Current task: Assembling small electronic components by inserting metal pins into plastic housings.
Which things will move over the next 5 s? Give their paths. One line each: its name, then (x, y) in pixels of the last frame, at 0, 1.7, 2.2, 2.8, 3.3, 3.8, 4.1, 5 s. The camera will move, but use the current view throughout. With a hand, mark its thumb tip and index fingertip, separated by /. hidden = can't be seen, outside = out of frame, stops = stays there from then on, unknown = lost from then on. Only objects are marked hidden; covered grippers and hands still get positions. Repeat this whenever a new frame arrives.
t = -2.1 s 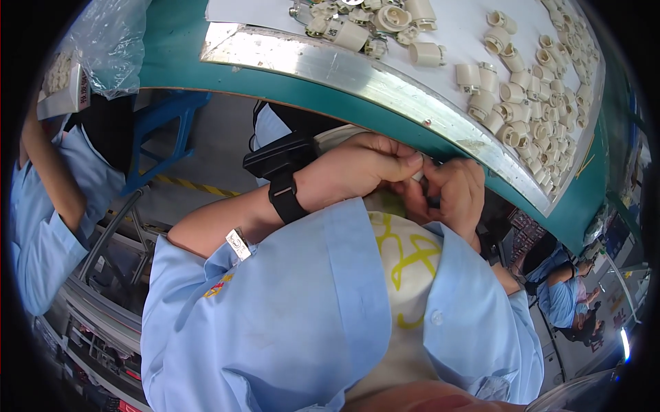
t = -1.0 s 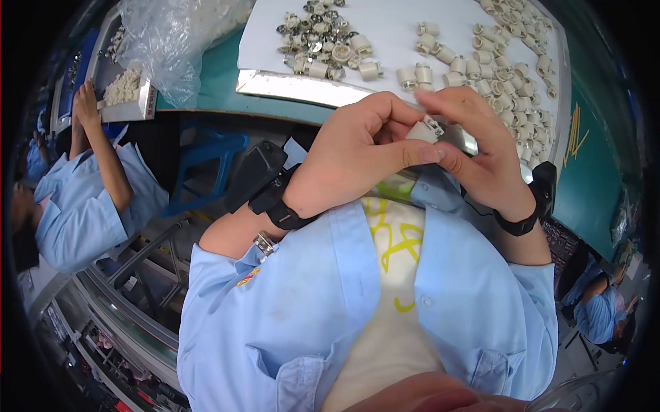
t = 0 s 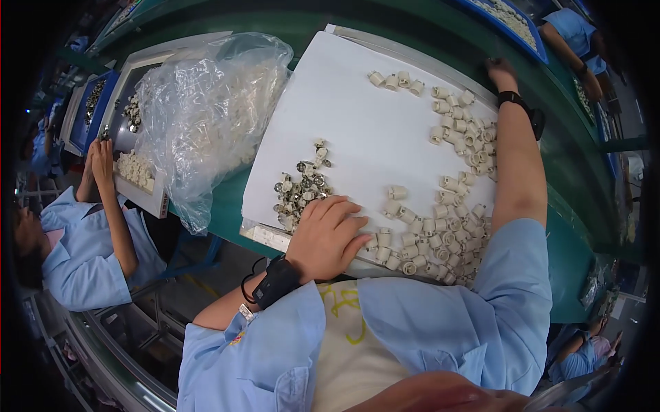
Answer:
cream cylindrical plastic housing: hidden hidden hidden (370, 222) (375, 254) (390, 258) (389, 261) (387, 263)
small metal bracket insert with plastic cap: hidden hidden hidden (375, 232) (435, 256) (427, 269) (423, 272) (426, 262)
left hand: (363, 239)/(362, 221) (364, 224)/(359, 220) (365, 224)/(360, 220) (375, 232)/(369, 208) (365, 258)/(388, 236) (390, 274)/(397, 245) (388, 278)/(396, 251) (381, 277)/(387, 254)
right hand: (485, 54)/(496, 55) (383, 86)/(386, 82) (402, 104)/(405, 99) (383, 231)/(365, 221) (437, 265)/(428, 243) (425, 274)/(427, 249) (417, 279)/(418, 256) (424, 271)/(417, 251)

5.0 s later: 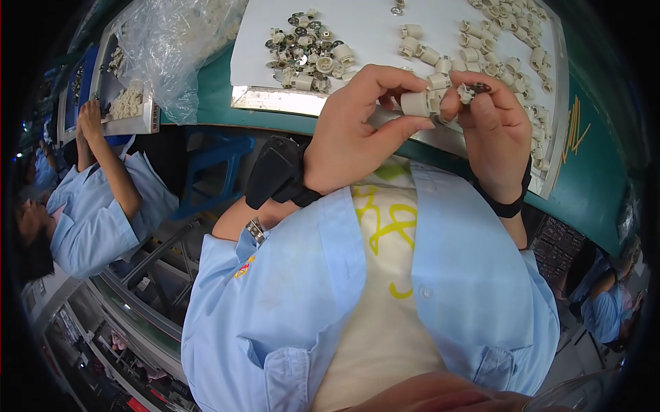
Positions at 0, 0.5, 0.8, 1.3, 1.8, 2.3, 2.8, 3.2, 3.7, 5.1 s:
cream cylindrical plastic housing: (419, 103) (407, 105) (411, 104) (399, 97) (399, 99) (401, 106) (394, 103) (397, 111) (399, 110) (404, 104)
small metal bracket insert with plastic cap: (471, 92) (459, 102) (448, 111) (437, 103) (430, 106) (432, 110) (441, 117) (442, 120) (444, 123) (460, 107)
left hand: (415, 127)/(417, 87) (419, 122)/(423, 86) (425, 120)/(430, 94) (417, 112)/(420, 88) (416, 108)/(421, 90) (414, 107)/(426, 98) (415, 109)/(414, 94) (421, 122)/(417, 108) (419, 121)/(419, 113) (425, 125)/(422, 98)
right hand: (472, 105)/(455, 79) (464, 114)/(458, 85) (446, 120)/(448, 100) (436, 118)/(437, 96) (436, 122)/(439, 104) (434, 122)/(439, 105) (433, 122)/(442, 109) (431, 129)/(427, 111) (438, 120)/(435, 108) (452, 118)/(451, 96)

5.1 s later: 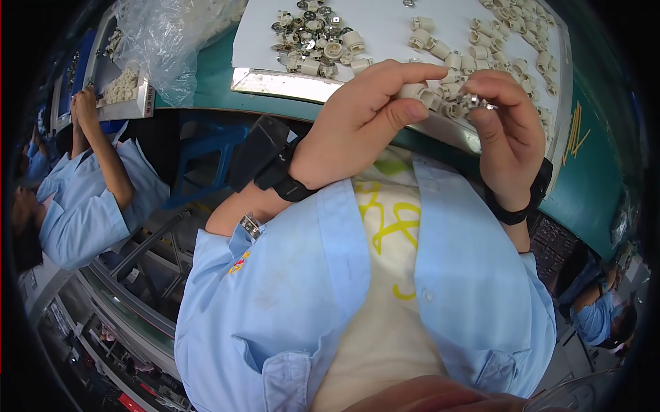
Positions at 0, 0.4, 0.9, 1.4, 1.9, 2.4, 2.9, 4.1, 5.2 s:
cream cylindrical plastic housing: (416, 95) (409, 91) (421, 104) (422, 101) (420, 100) (424, 102) (425, 105) (425, 112) (427, 124)
small metal bracket insert with plastic cap: (473, 102) (443, 105) (452, 111) (449, 106) (446, 105) (450, 108) (451, 111) (451, 125) (443, 128)
left hand: (437, 118)/(434, 90) (419, 110)/(421, 76) (429, 122)/(434, 91) (423, 117)/(427, 86) (424, 115)/(426, 84) (427, 118)/(429, 89) (426, 119)/(429, 90) (417, 133)/(425, 100) (419, 143)/(423, 118)
right hand: (464, 113)/(465, 90) (442, 116)/(446, 93) (446, 121)/(451, 98) (450, 117)/(448, 89) (447, 117)/(446, 89) (449, 121)/(452, 95) (452, 121)/(458, 101) (446, 136)/(455, 117) (445, 130)/(437, 106)

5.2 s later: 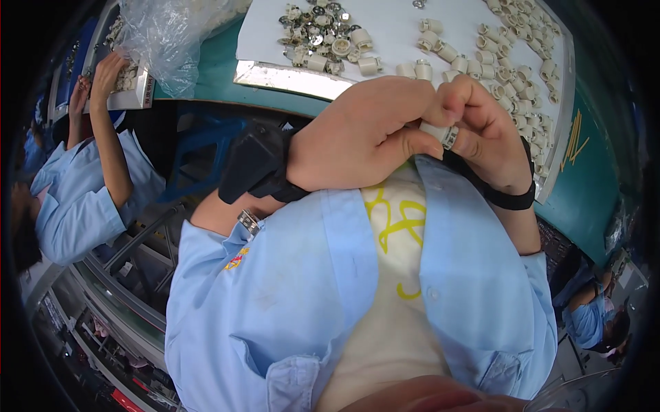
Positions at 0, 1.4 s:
cream cylindrical plastic housing: (437, 132) (443, 87)
small metal bracket insert with plastic cap: (453, 137) (471, 92)
left hand: (428, 150)/(434, 125) (434, 108)/(430, 75)
right hand: (456, 140)/(448, 114) (460, 125)/(458, 69)

